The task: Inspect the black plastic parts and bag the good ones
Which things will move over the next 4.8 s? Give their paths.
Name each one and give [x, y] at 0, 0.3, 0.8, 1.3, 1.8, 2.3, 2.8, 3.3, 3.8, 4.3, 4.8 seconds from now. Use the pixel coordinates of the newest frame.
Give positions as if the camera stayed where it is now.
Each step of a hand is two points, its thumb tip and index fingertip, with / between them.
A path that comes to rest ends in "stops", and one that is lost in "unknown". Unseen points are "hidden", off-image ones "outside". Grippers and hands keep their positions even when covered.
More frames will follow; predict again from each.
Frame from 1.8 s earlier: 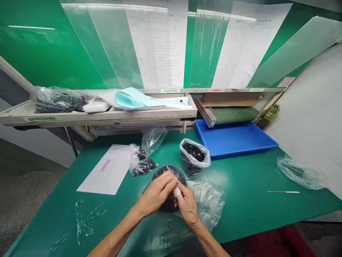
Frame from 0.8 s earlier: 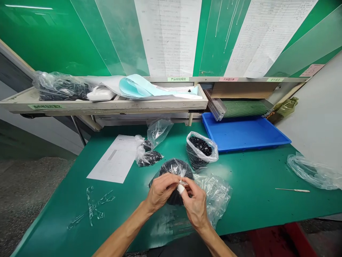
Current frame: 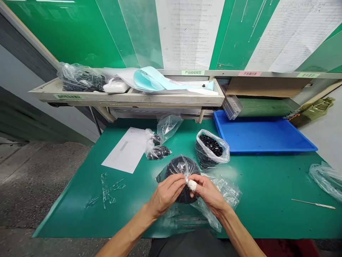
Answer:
large clear bag of black parts: [181, 178] [181, 177] [184, 176] [171, 173] [128, 174] [134, 166] stops
smaller clear bag of black parts: [211, 149] [211, 149] [211, 149] [211, 149] [211, 149] [207, 149] [211, 150] [195, 162] [190, 167] [187, 163] [185, 164]
left hand: [183, 186]/[188, 182] [184, 183]/[189, 181] [179, 177]/[183, 178] [155, 174]/[160, 167] [109, 163]/[125, 163] [124, 170]/[123, 166] [202, 135]/[201, 134] [189, 162]/[181, 163] [185, 162]/[183, 159] [168, 159]/[162, 159] [165, 155]/[160, 154]
right hand: [187, 183]/[185, 184] [187, 180]/[187, 183] [197, 183]/[197, 179] [190, 185]/[185, 168] [130, 155]/[134, 144] [214, 152]/[215, 147] [229, 149]/[226, 147] [216, 137]/[212, 133] [205, 159]/[204, 159] [212, 149]/[207, 147] [215, 148]/[213, 144]

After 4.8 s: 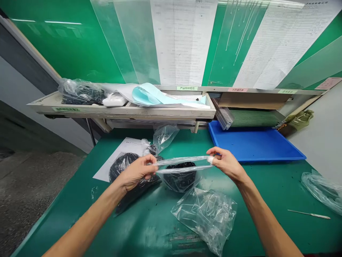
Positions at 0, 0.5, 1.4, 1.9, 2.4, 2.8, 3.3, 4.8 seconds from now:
left hand: [160, 167]/[155, 165] [147, 166]/[149, 149] [168, 158]/[170, 158] [162, 159]/[163, 154] [164, 168]/[162, 169] [164, 175]/[161, 175] [191, 191]/[194, 195] [183, 195]/[182, 193]
right hand: [209, 158]/[207, 155] [207, 172]/[205, 151] [192, 160]/[193, 157] [197, 157]/[195, 155] [201, 175]/[197, 164] [196, 169]/[194, 172] [196, 172]/[194, 177] [188, 179]/[187, 181]

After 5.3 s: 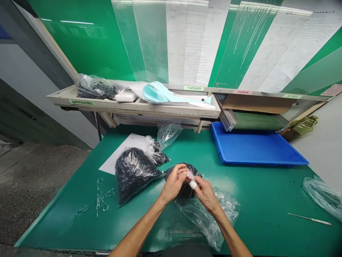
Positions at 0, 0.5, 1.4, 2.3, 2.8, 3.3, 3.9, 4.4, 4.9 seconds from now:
left hand: [186, 173]/[186, 169] [185, 180]/[186, 173] [190, 182]/[189, 187] [194, 188]/[190, 199] [192, 176]/[193, 182] [187, 181]/[190, 183] [187, 181]/[191, 183] [186, 182]/[190, 183] [185, 181]/[190, 180]
right hand: [193, 184]/[187, 183] [195, 178]/[191, 177] [195, 174]/[195, 176] [190, 184]/[186, 185] [190, 180]/[187, 185] [192, 178]/[189, 184] [191, 182]/[190, 184] [187, 188]/[187, 184] [187, 189]/[185, 183]

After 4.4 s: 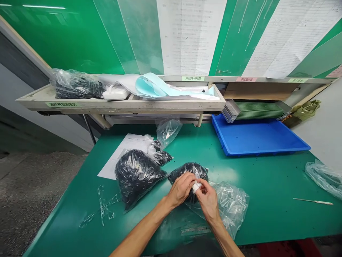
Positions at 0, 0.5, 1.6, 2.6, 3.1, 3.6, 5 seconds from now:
smaller clear bag of black parts: [189, 179] [188, 179] [191, 179] [193, 179] [198, 179] [195, 182] [192, 180]
left hand: [193, 181]/[197, 182] [193, 180]/[197, 179] [190, 183]/[197, 180] [191, 189]/[191, 190] [204, 180]/[201, 180] [198, 185]/[201, 186] [197, 190]/[197, 193]
right hand: [195, 187]/[194, 182] [196, 188]/[192, 181] [198, 186]/[193, 184] [200, 186]/[198, 190] [199, 188]/[195, 191] [203, 186]/[199, 194] [201, 188]/[198, 193]

